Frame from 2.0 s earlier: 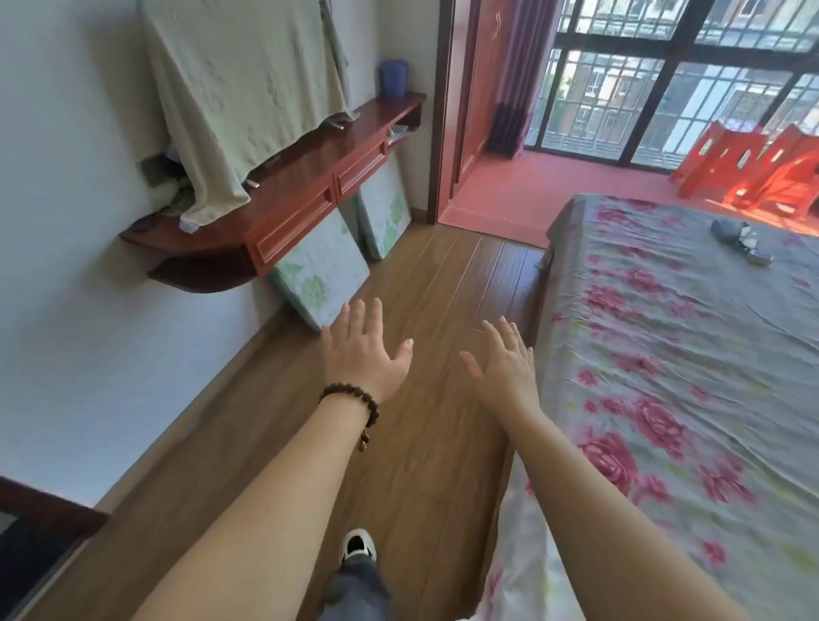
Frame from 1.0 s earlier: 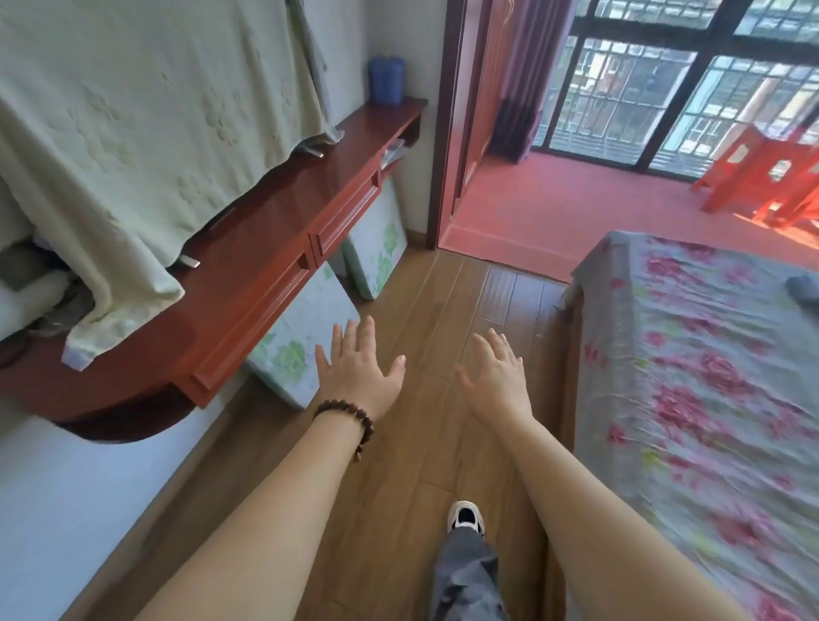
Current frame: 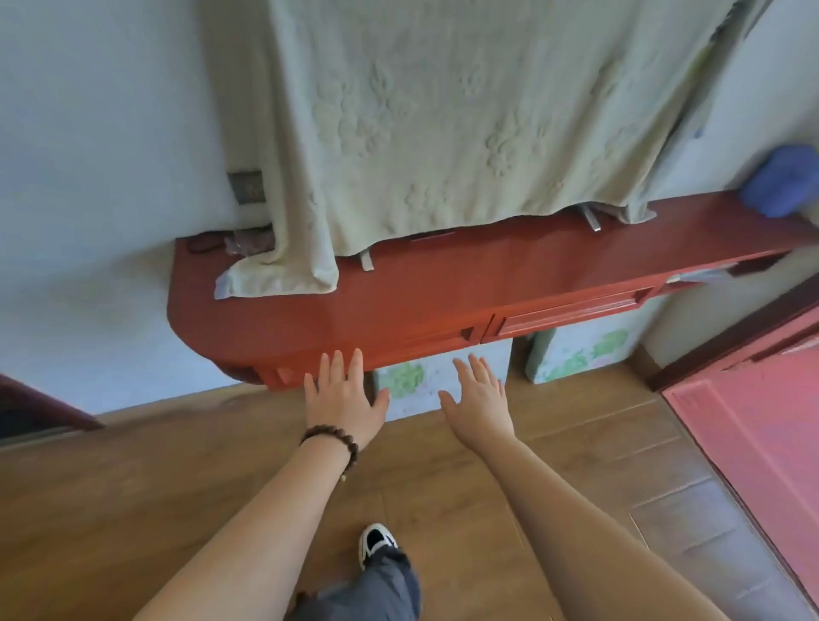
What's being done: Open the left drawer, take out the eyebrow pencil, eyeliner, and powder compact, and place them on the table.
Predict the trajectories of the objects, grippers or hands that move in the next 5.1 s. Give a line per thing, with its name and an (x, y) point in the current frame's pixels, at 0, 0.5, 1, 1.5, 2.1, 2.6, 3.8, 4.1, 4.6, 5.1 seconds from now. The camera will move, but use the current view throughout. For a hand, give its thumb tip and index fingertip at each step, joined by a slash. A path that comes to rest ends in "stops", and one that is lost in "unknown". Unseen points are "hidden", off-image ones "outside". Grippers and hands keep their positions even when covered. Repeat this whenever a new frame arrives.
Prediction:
red wooden drawer: (381, 355) (381, 355) (374, 358) (389, 364) (402, 417) (406, 424) stops
thin white eyebrow pencil: hidden hidden hidden hidden (376, 436) (376, 436) (376, 436) (376, 436) (379, 425) (382, 331)
dark eyeliner pen: hidden hidden hidden hidden (391, 364) (391, 364) (391, 364) (366, 386) (393, 381) (423, 317)
left hand: (385, 383)/(354, 344) (370, 371)/(342, 352) (367, 379)/(320, 366) (375, 401)/(327, 388) (397, 487)/(343, 471) (390, 509)/(342, 497) (351, 424)/(343, 405) (372, 448)/(366, 420) (363, 435)/(370, 433) (377, 359)/(376, 354)
right hand: (444, 386)/(459, 354) (435, 363)/(441, 340) (432, 352)/(425, 348) (442, 368)/(440, 365) (472, 436)/(464, 431) (478, 458)/(468, 451) (359, 409)/(371, 390) (380, 400)/(381, 393) (402, 395)/(405, 389) (429, 336)/(428, 331)

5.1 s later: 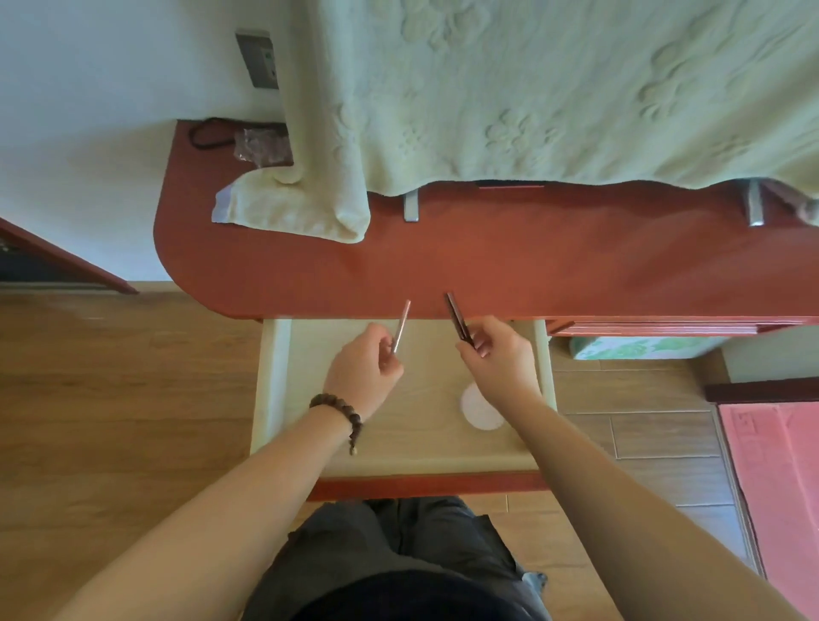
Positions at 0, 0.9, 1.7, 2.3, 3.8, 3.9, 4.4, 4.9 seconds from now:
red wooden drawer: (407, 429) (407, 429) (407, 429) (407, 429) (407, 429) (407, 429) (410, 419) (407, 376)
thin white eyebrow pencil: (401, 329) (429, 233) (423, 256) stops
dark eyeliner pen: (459, 321) (471, 237) (473, 253) stops
round white powder compact: (482, 406) (482, 406) (480, 403) (502, 319) (516, 242) stops
left hand: (389, 355)/(389, 349) (431, 249)/(419, 244) (437, 311)/(384, 252) (438, 307)/(386, 249) (364, 431)/(318, 380) (345, 488)/(277, 438) (372, 517)/(265, 496) (368, 410)/(261, 418)
right hand: (461, 343)/(462, 336) (466, 256)/(481, 249) (458, 419)/(481, 369) (484, 332)/(507, 285) (480, 456)/(525, 408) (455, 500)/(524, 451) (440, 504)/(527, 486) (441, 428)/(515, 405)

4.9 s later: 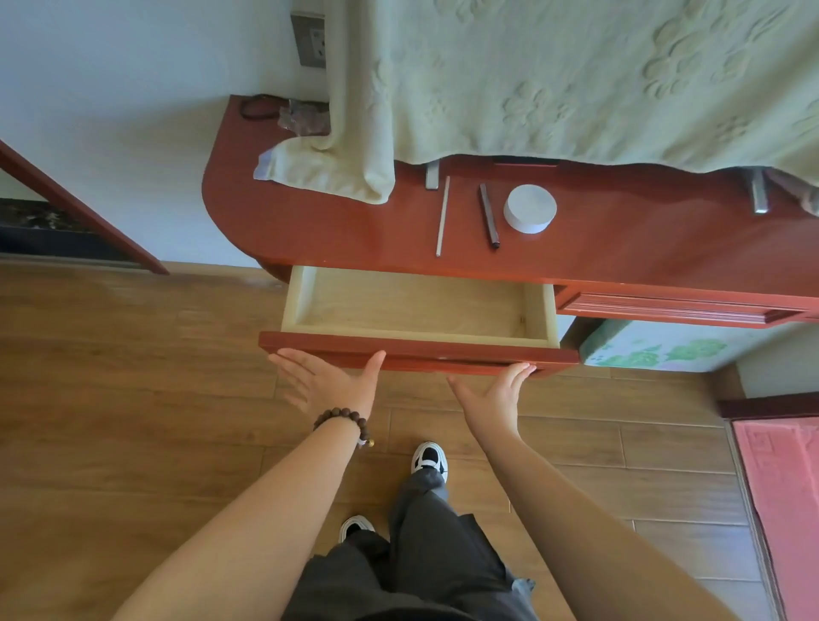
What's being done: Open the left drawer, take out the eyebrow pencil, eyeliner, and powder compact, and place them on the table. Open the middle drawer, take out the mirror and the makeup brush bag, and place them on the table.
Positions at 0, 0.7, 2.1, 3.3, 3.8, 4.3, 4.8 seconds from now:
red wooden drawer: (420, 333) (415, 294) stops
red wooden drawer: (678, 307) (678, 307) (678, 307) (660, 316) (665, 329) (672, 376) (664, 399)
left hand: (383, 349)/(284, 349) (406, 287)/(323, 273) (609, 338)/(577, 295) (604, 296)/(613, 308) (613, 318)/(609, 331) (631, 404)/(635, 408) (642, 449)/(640, 453)
right hand: (450, 374)/(522, 361) (457, 309)/(520, 285) (688, 374)/(705, 357) (749, 312)/(707, 317) (750, 336)/(709, 338) (767, 418)/(735, 410) (790, 456)/(740, 447)

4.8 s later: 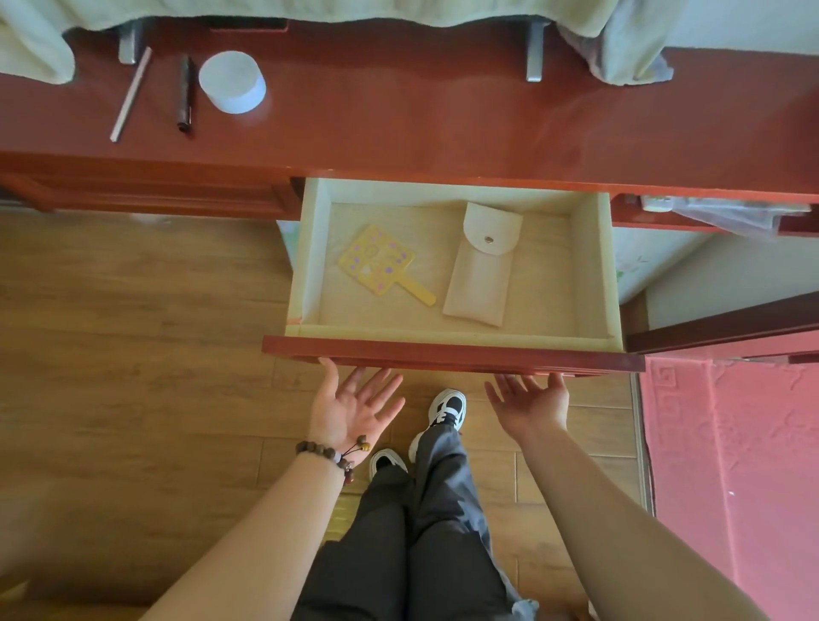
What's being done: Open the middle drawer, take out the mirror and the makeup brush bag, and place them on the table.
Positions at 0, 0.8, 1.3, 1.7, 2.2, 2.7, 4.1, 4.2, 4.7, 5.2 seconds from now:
yellow hand mirror: (381, 262) (381, 262) (381, 262) (379, 254) (388, 246) (384, 229) (340, 83) stops
cream makeup brush bag: (482, 265) (482, 265) (482, 265) (484, 254) (482, 262) (501, 254) (420, 101) stops
left hand: (328, 353)/(374, 363) (384, 244)/(414, 257) (382, 252)/(403, 267) (429, 276)/(394, 274) (405, 288)/(386, 289) (411, 279)/(409, 273) (306, 80)/(329, 117) (293, 74)/(324, 110) (300, 90)/(336, 120) (415, 354)/(327, 319)
right hand: (548, 366)/(514, 361) (510, 260)/(504, 267) (467, 267)/(514, 250) (471, 266)/(506, 252) (478, 273)/(497, 252) (498, 258)/(503, 239) (435, 74)/(435, 83) (441, 71)/(435, 83) (508, 80)/(490, 99) (536, 348)/(581, 319)

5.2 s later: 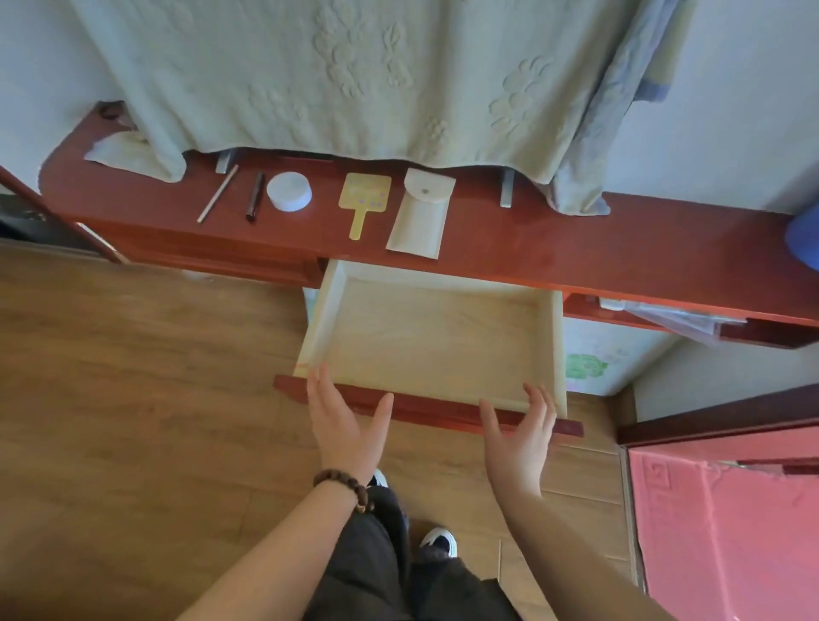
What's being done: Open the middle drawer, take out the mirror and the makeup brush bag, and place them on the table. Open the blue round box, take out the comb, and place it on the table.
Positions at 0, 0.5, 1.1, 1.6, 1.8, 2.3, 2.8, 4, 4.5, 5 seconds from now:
red wooden drawer: (433, 365) (431, 364) (436, 316) (439, 296) (436, 290) (436, 287) (438, 279) (496, 278) hidden hidden
left hand: (389, 394)/(326, 360) (401, 397)/(314, 387) (402, 333)/(333, 311) (412, 300)/(344, 279) (413, 291)/(346, 270) (404, 293)/(347, 266) (402, 282)/(355, 257) (658, 270)/(647, 226) outside outside
right hand: (483, 400)/(523, 382) (457, 408)/(531, 403) (476, 336)/(543, 332) (478, 309)/(537, 302) (488, 301)/(542, 294) (489, 298)/(542, 290) (494, 289)/(543, 283) (739, 335)/(791, 340) outside outside

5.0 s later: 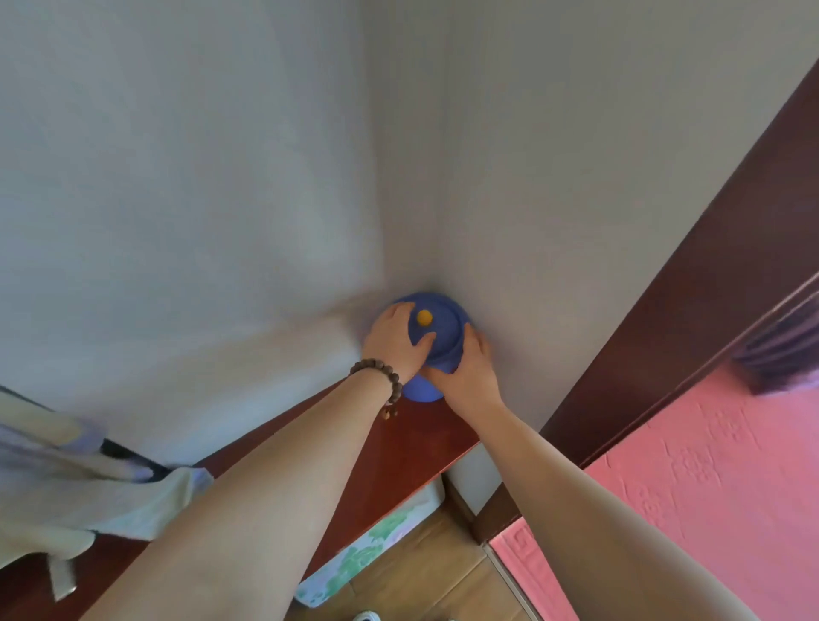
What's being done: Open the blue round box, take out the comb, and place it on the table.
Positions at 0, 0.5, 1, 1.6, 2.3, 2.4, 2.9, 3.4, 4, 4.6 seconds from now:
blue lid with yellow knob: (427, 323) (416, 316) (327, 427) (350, 440) stops
cream comb: hidden hidden (419, 341) (419, 341) (431, 332) (433, 331) (440, 326) (390, 318) (379, 298) (282, 471)
left hand: (430, 331)/(412, 302) (409, 312)/(407, 305) (325, 422)/(318, 414) (414, 333)/(415, 321) (443, 337)/(442, 340) (440, 336)/(436, 347) (425, 312)/(433, 314) (372, 315)/(368, 314) (351, 299)/(348, 295) (264, 454)/(266, 451)

